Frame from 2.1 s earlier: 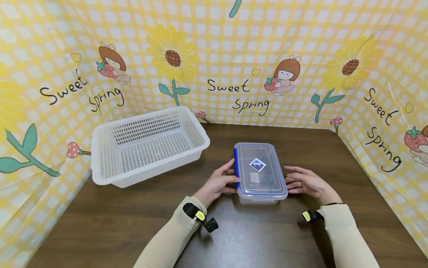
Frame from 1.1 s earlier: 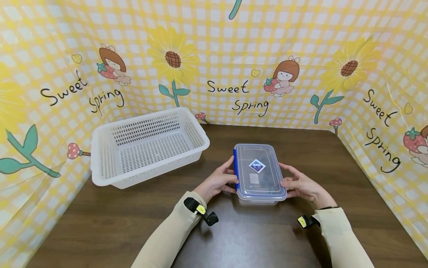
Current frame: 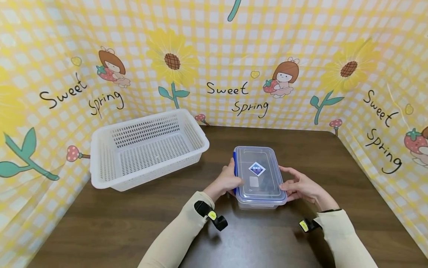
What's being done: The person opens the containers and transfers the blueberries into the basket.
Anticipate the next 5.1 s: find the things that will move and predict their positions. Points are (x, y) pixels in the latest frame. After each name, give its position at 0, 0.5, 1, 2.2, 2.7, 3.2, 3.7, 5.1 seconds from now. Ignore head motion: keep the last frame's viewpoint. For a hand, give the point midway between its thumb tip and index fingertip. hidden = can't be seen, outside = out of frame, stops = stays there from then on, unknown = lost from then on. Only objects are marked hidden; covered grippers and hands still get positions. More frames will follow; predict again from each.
clear plastic lid with blue diamond label: (259, 173) (258, 174) (256, 173) (256, 173) (256, 173) (256, 171) (262, 158) (324, 188)
left hand: (229, 169) (223, 172) (221, 176) (227, 187) (228, 188) (228, 186) (233, 176) (302, 203)
right hand: (271, 176) (270, 177) (269, 177) (272, 189) (272, 189) (274, 186) (282, 177) (347, 212)

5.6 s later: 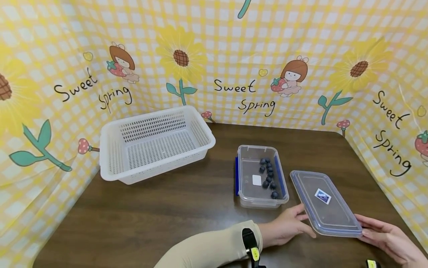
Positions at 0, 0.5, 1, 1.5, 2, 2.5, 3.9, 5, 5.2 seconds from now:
left hand: (304, 217) (295, 213) (290, 209) (257, 167) (227, 161) (227, 161) (261, 181) (271, 190) (271, 189)

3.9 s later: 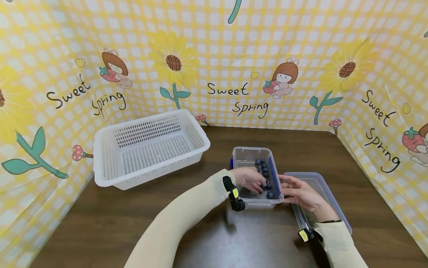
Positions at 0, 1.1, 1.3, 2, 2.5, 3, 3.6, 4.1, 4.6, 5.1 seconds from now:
blueberry: (270, 195) (270, 195) (270, 195) (266, 180) (240, 141) (210, 126) (179, 125) (165, 129) (174, 142) (174, 142)
left hand: (256, 181) (266, 190) (266, 190) (260, 174) (234, 140) (205, 126) (174, 123) (160, 126) (155, 128) (171, 124)

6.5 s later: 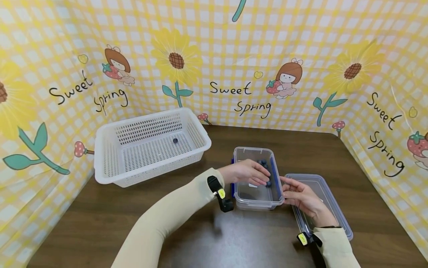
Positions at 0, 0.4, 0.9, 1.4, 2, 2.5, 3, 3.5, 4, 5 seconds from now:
blueberry: hidden hidden hidden hidden (268, 185) (247, 153) (209, 133) (181, 127) (162, 132) (157, 145)
left hand: (260, 177) (263, 192) (263, 201) (264, 201) (260, 182) (239, 152) (202, 132) (175, 127) (156, 131) (173, 125)

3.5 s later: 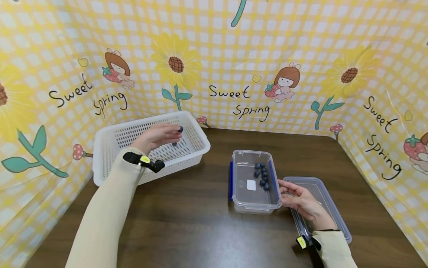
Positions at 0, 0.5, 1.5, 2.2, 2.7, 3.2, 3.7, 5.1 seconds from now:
blueberry: (180, 130) (161, 134) (156, 148) stops
left hand: (174, 129) (155, 134) (172, 128) (217, 140) (242, 160) (252, 174) (256, 182) (263, 182)

